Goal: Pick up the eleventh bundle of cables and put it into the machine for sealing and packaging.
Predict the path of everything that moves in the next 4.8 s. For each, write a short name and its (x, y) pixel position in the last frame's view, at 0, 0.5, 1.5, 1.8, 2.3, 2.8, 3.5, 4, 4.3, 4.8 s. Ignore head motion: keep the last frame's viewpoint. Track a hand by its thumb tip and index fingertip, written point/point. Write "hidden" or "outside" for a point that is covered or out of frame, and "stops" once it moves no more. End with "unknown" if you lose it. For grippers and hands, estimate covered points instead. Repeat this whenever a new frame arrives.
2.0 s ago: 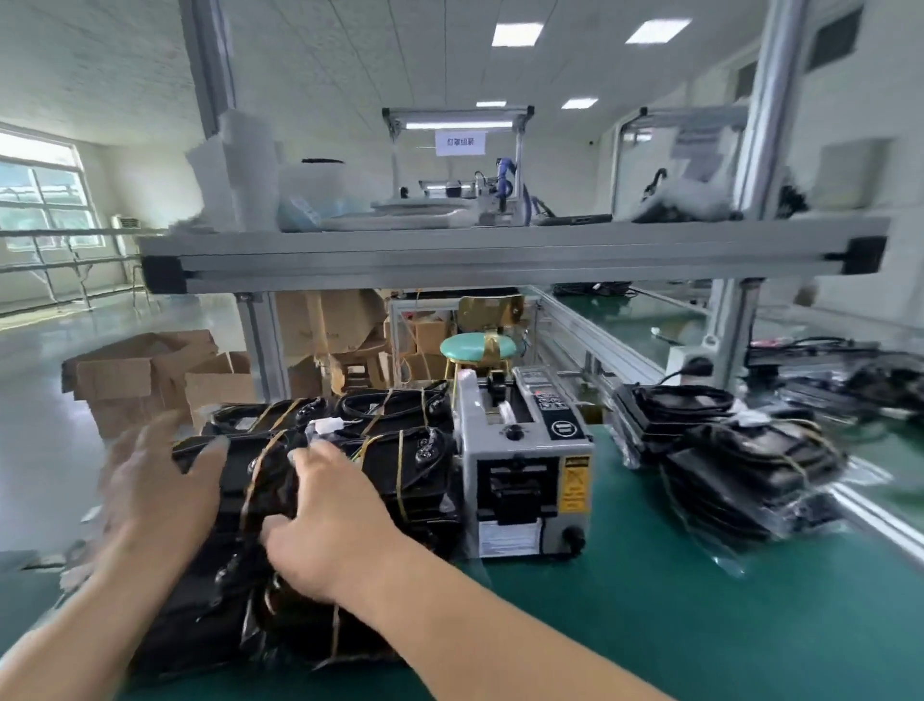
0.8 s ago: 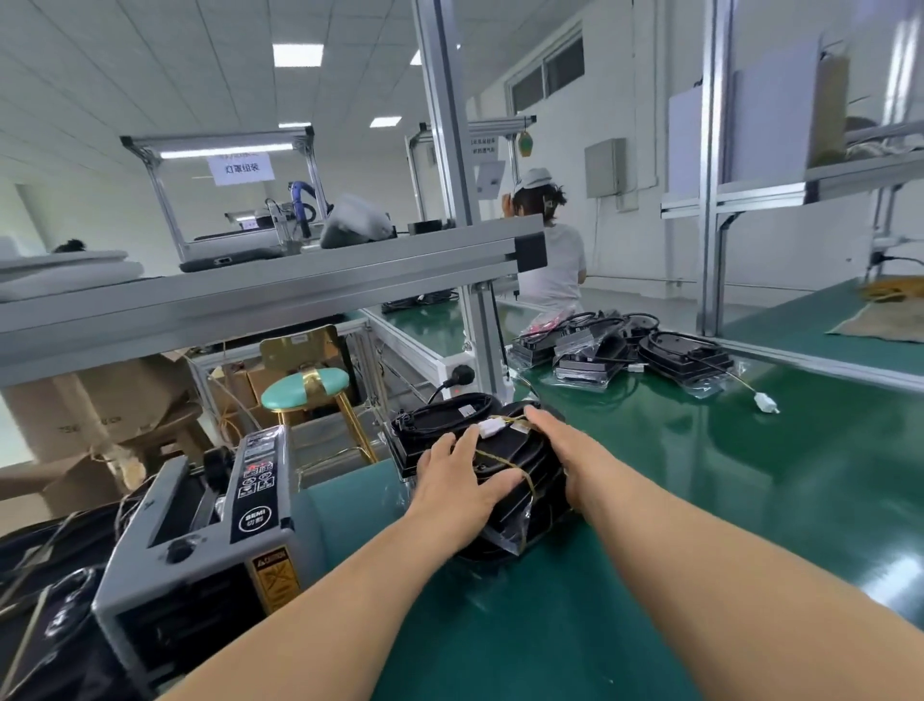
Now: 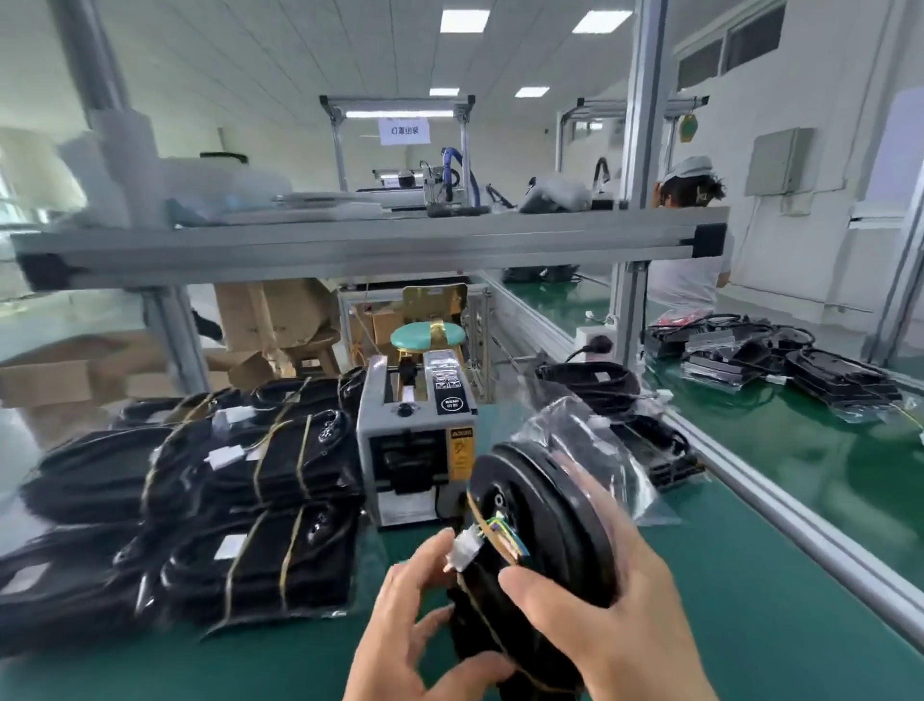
black cable bundle with plastic wrap and rubber bands: (534, 556) (489, 593) (498, 580) (478, 593) (456, 613) (456, 617) stops
left hand: outside/(466, 548) (410, 592)/(437, 552) (417, 446)/(409, 453) (438, 505)/(414, 523) (451, 556)/(424, 560) (450, 557)/(425, 560) (427, 547)/(413, 554) (441, 550)/(421, 562) (433, 551)/(413, 572) (426, 558)/(410, 518)
right hand: (516, 636)/(526, 464) (456, 661)/(491, 511) (459, 664)/(487, 524) (431, 689)/(461, 524) (418, 693)/(443, 533) (415, 690)/(446, 527) (415, 695)/(440, 534) (412, 693)/(438, 533) (409, 697)/(440, 530) (409, 695)/(435, 536)

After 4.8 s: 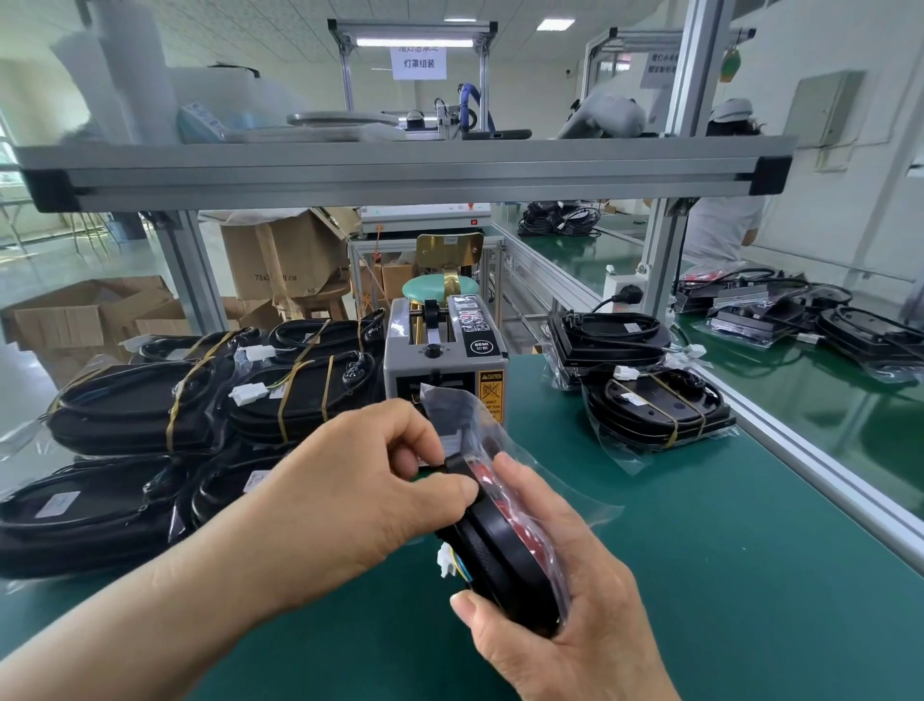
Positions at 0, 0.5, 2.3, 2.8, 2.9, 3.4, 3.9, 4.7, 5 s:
black cable bundle with plastic wrap and rubber bands: (502, 552) (506, 556) (542, 531) (549, 537) (551, 539) (559, 546) (546, 556) (536, 530) (533, 529)
left hand: (479, 490)/(453, 454) (491, 481)/(465, 468) (577, 665)/(528, 595) unknown
right hand: (454, 625)/(484, 470) (464, 633)/(480, 479) (571, 547)/(567, 496) unknown

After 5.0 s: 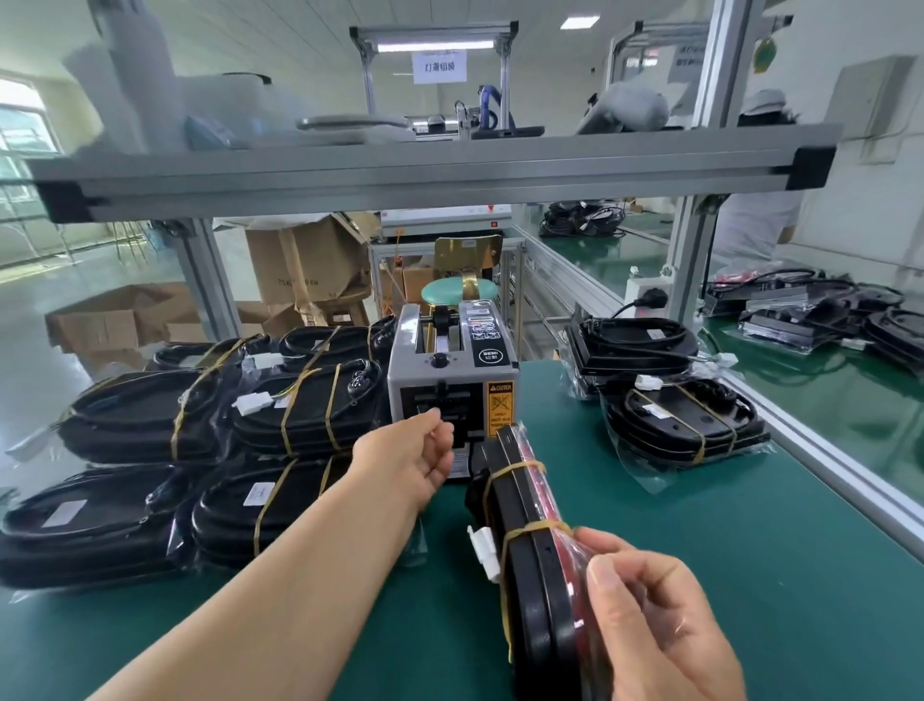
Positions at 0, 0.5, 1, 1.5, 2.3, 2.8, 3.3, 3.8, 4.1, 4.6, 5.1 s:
black cable bundle with plastic wrap and rubber bands: (537, 561) (541, 567) (543, 585) (538, 581) (532, 577) (602, 577) (593, 539) (612, 539) (593, 553) (579, 543) (583, 541)
left hand: (444, 414)/(445, 423) (460, 394)/(451, 399) (566, 566)/(540, 569) (564, 554)/(532, 562) (550, 586)/(509, 523) outside/(594, 621) (440, 409)/(441, 419) (462, 400)/(454, 409) (596, 454)/(574, 458) (588, 452)/(576, 456) (597, 459)/(584, 461)
right hand: (583, 569)/(589, 591) (586, 589)/(581, 596) (586, 570)/(581, 578) (578, 571)/(573, 583) (630, 587)/(575, 564) (546, 515)/(566, 482) (546, 512)/(587, 409) (546, 546)/(609, 419) (532, 548)/(561, 429) (527, 547)/(549, 444) (531, 547)/(548, 455)

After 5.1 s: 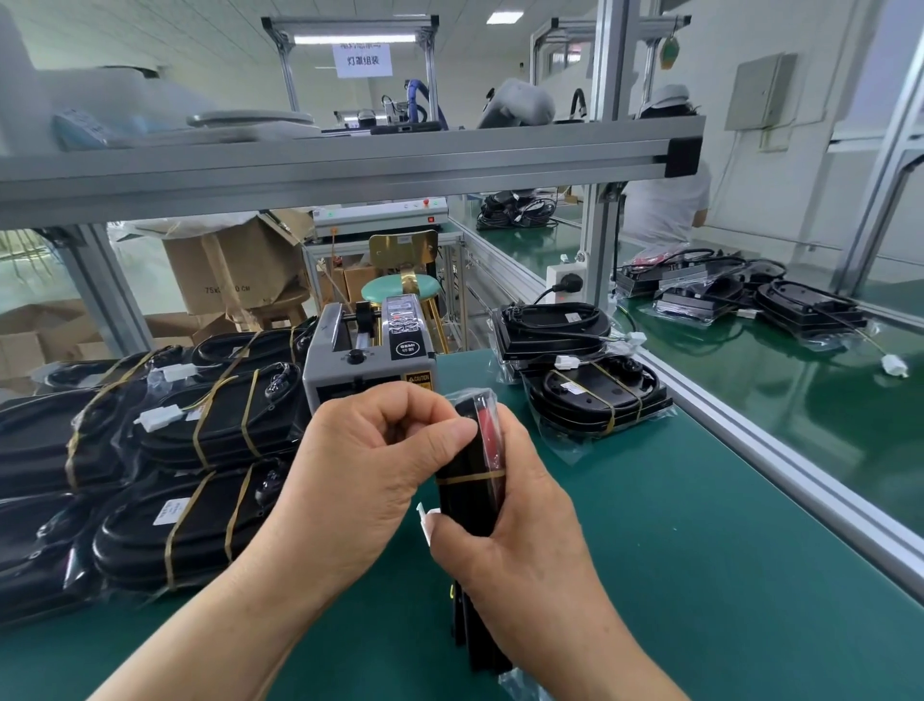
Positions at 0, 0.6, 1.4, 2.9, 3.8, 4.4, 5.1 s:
black cable bundle with plastic wrap and rubber bands: (474, 510) (464, 511) (475, 528) (451, 552) (463, 546) (453, 548) (478, 484)
left hand: (476, 432)/(470, 436) (464, 424)/(444, 391) (482, 483)/(475, 442) (397, 408)/(398, 413) (462, 464)/(497, 439) (510, 409)/(500, 404) (356, 413)/(360, 425)
right hand: (433, 524)/(444, 435) (424, 522)/(433, 414) (422, 528)/(476, 399) (436, 633)/(412, 477) (455, 586)/(419, 460) (452, 600)/(410, 463) (449, 528)/(462, 414)

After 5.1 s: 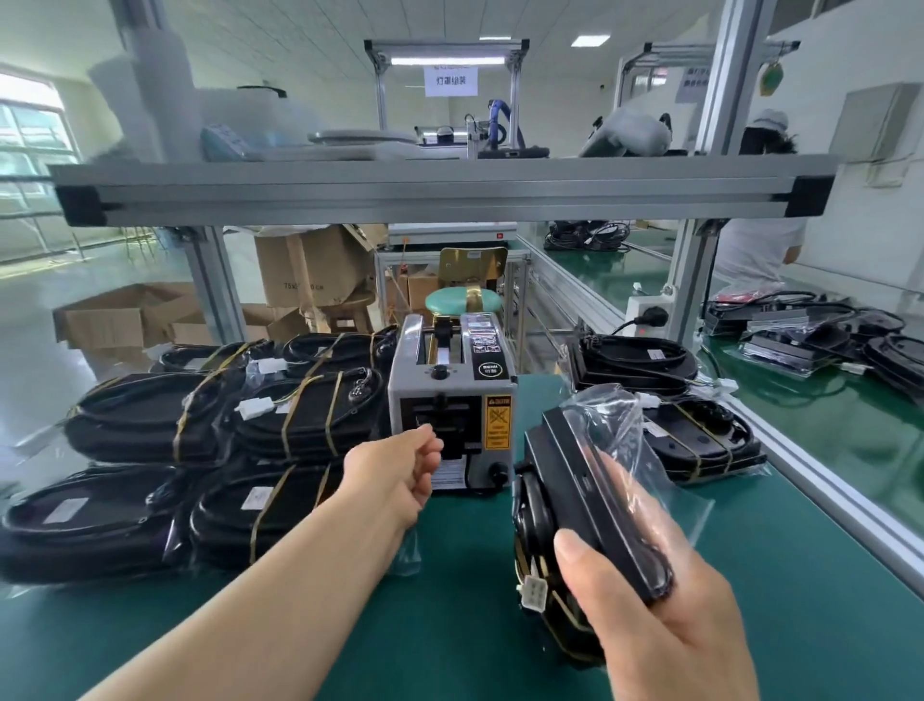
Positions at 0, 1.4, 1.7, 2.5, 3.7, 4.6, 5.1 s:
black cable bundle with plastic wrap and rubber bands: (585, 532) (563, 575) (555, 578) (540, 581) (530, 604) hidden hidden
left hand: (433, 427)/(436, 441) (560, 553)/(543, 541) (564, 543)/(537, 560) (538, 541)/(492, 512) (576, 700)/(538, 582) unknown
right hand: (554, 575)/(567, 453) (524, 637)/(542, 488) (517, 655)/(530, 497) (510, 665)/(530, 495) (579, 608)/(606, 653) unknown

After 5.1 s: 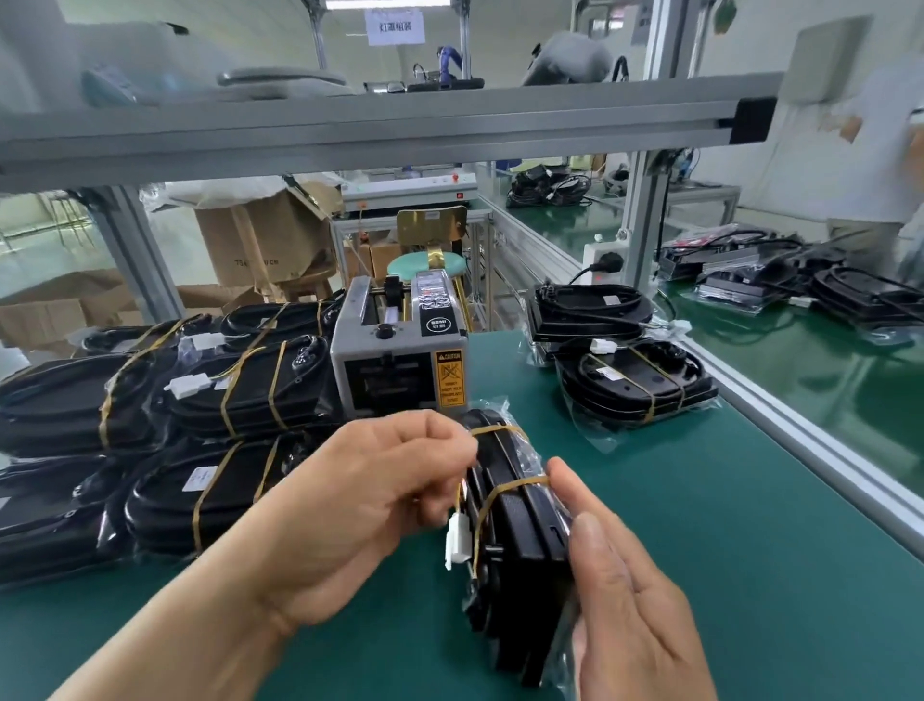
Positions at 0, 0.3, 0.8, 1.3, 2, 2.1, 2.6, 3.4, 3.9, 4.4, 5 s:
black cable bundle with plastic wrap and rubber bands: hidden (502, 553) (498, 558) (499, 562) (504, 547) (501, 548) (517, 536) (508, 574) (486, 585) (491, 543) (506, 540)

